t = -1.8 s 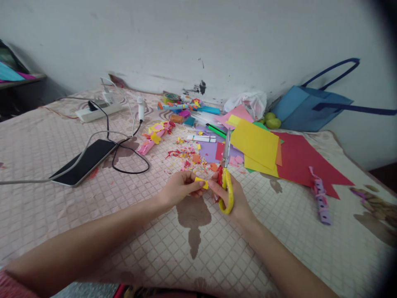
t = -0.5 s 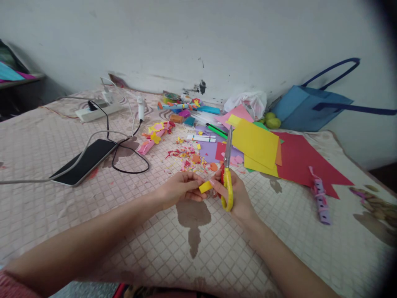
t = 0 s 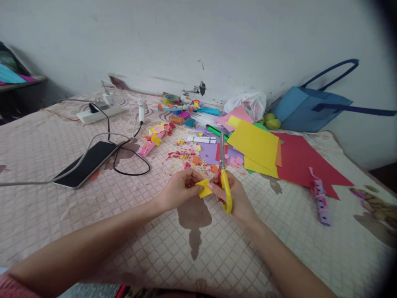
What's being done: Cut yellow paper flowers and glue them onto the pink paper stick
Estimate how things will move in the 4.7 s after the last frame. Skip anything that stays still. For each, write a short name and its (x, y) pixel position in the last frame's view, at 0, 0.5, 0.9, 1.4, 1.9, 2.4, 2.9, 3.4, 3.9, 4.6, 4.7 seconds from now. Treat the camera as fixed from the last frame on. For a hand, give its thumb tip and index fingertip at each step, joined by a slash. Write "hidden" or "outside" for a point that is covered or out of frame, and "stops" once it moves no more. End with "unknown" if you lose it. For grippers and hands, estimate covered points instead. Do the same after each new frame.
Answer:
yellow and red scissors: (223, 175) (235, 168) (218, 175) (222, 171) (220, 175) (226, 169) (223, 175) (224, 175) (218, 180) (208, 189) (208, 190)
small yellow paper piece: (203, 188) (200, 184) (201, 185) (201, 186) (204, 194) (201, 186) (205, 187) (204, 184) (192, 164) (185, 157) (184, 158)
small yellow paper square: hidden (216, 184) (216, 184) (215, 183) (208, 198) (201, 196) stops
left hand: (207, 189)/(203, 184) (202, 180)/(200, 178) (203, 186)/(200, 177) (203, 181)/(199, 183) (208, 192)/(204, 190) (204, 182)/(197, 182) (208, 186)/(201, 189) (206, 184)/(199, 187) (195, 164)/(190, 169) (189, 155)/(181, 160) (189, 156)/(182, 159)
right hand: (208, 185)/(216, 180) (227, 175)/(233, 167) (221, 183)/(223, 177) (221, 183)/(223, 174) (212, 191)/(216, 182) (216, 179)/(222, 175) (211, 184)/(217, 180) (212, 182)/(215, 181) (214, 183)/(211, 189) (203, 199)/(204, 200) (203, 199)/(204, 200)

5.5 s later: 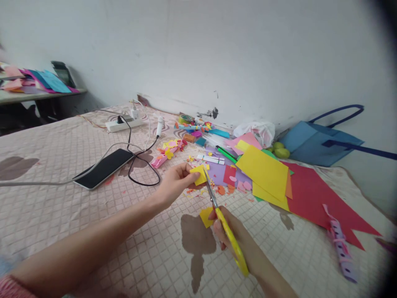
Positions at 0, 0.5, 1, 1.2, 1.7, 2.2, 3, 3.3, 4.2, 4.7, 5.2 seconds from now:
yellow and red scissors: (217, 211) (217, 211) (216, 212) (216, 212) (216, 211) (220, 206) (234, 197) (234, 198) (234, 199) (233, 199) (233, 196)
small yellow paper piece: (198, 175) (198, 175) (199, 175) (200, 178) (202, 182) (201, 184) (215, 210) (217, 211) (214, 209) (214, 210) (210, 210)
left hand: (203, 173)/(194, 176) (202, 173)/(194, 175) (202, 174)/(195, 176) (204, 177)/(196, 179) (205, 181)/(198, 184) (206, 182)/(198, 185) (210, 208)/(216, 199) (213, 213)/(216, 211) (217, 209)/(211, 201) (217, 213)/(211, 204) (210, 217)/(209, 208)
right hand: (212, 218)/(214, 225) (209, 218)/(217, 229) (211, 218)/(215, 230) (213, 219)/(214, 230) (215, 219)/(215, 230) (217, 210)/(219, 223) (220, 207)/(226, 206) (221, 207)/(226, 206) (221, 204)/(224, 206) (219, 204)/(224, 205) (225, 205)/(230, 201)

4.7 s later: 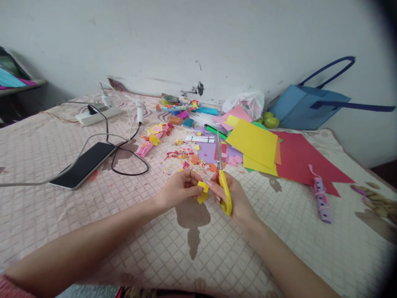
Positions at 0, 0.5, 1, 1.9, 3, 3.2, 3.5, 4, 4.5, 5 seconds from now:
yellow and red scissors: (221, 174) (222, 171) (221, 171) (222, 173) (207, 189) stops
small yellow paper piece: (203, 187) (200, 188) (200, 189) hidden (194, 188) stops
small yellow paper square: (202, 198) (202, 198) (202, 197) (200, 177) (182, 158) (182, 159) (182, 159) (182, 159) (182, 160) (185, 164)
left hand: (206, 189)/(201, 182) (201, 194)/(200, 186) (194, 195)/(196, 190) (202, 179)/(197, 181) (185, 160)/(175, 159) (186, 161)/(176, 159) (186, 161)/(176, 159) (185, 160)/(175, 159) (186, 163)/(176, 161) (189, 168)/(179, 165)
right hand: (208, 181)/(213, 181) (215, 181)/(220, 176) (220, 180)/(222, 175) (211, 180)/(213, 182) (203, 197)/(204, 200) (202, 197)/(203, 200) (202, 198)/(203, 201) (198, 199)/(207, 203) stops

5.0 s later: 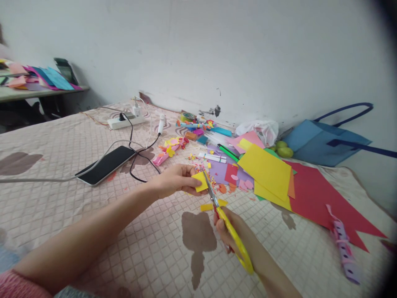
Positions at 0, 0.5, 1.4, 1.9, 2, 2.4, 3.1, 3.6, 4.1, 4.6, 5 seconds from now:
yellow and red scissors: (218, 210) (222, 203) (238, 196) (237, 197) (237, 197) (240, 197) (237, 199) (249, 190) (233, 193) (232, 196) (240, 195)
small yellow paper square: (200, 181) (204, 194) (221, 212) (217, 209) (217, 209) (215, 207) (213, 205) (212, 204) (211, 204) (213, 206) (213, 202)
folded yellow paper scrap: (223, 203) (223, 203) (223, 203) (223, 203) (223, 203) (223, 203) (223, 203) (223, 203) (223, 202) (219, 210) (222, 205)
left hand: (205, 186)/(196, 181) (208, 198)/(202, 197) (221, 216)/(217, 217) (220, 210)/(213, 210) (221, 209)/(213, 210) (220, 207)/(213, 199) (221, 212)/(214, 216) (219, 211)/(210, 214) (217, 212)/(211, 215) (218, 213)/(214, 215) (215, 207)/(214, 211)
right hand: (211, 219)/(215, 226) (214, 208)/(220, 218) (223, 205)/(227, 207) (221, 206)/(227, 207) (221, 206)/(227, 207) (225, 201)/(227, 208) (222, 203)/(226, 206) (235, 197)/(241, 196) (227, 202)/(231, 197) (221, 211)/(226, 207) (226, 205)/(232, 201)

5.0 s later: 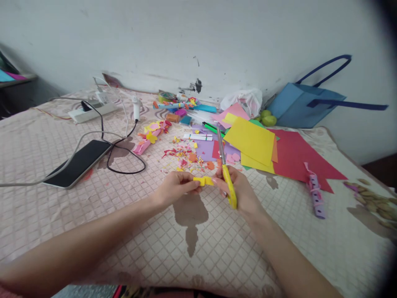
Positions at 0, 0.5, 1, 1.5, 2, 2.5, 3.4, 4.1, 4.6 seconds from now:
yellow and red scissors: (225, 169) (227, 167) (215, 174) (222, 170) (218, 171) stops
left hand: (202, 184)/(201, 188) (201, 183)/(204, 188) (207, 188)/(207, 192) (203, 185)/(204, 189) (201, 175)/(204, 186) (204, 184)/(201, 190) (204, 185)/(200, 191) (203, 181)/(199, 185) (203, 181)/(197, 185)
right hand: (211, 180)/(218, 176) (213, 179)/(219, 176) (205, 184)/(213, 179) (208, 177)/(215, 176) (205, 181)/(212, 178) (204, 185)/(211, 180) (201, 184)/(209, 179) (203, 185)/(209, 180) (204, 183)/(210, 179)

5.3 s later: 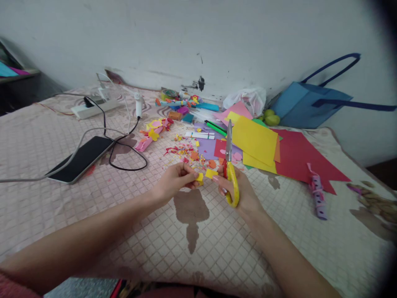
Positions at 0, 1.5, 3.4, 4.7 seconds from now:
small yellow paper square: (199, 177) (201, 179) (184, 152) (204, 184)
left hand: (201, 174)/(194, 175) (204, 180)/(198, 184) (185, 152)/(182, 158) (196, 183)/(208, 180)

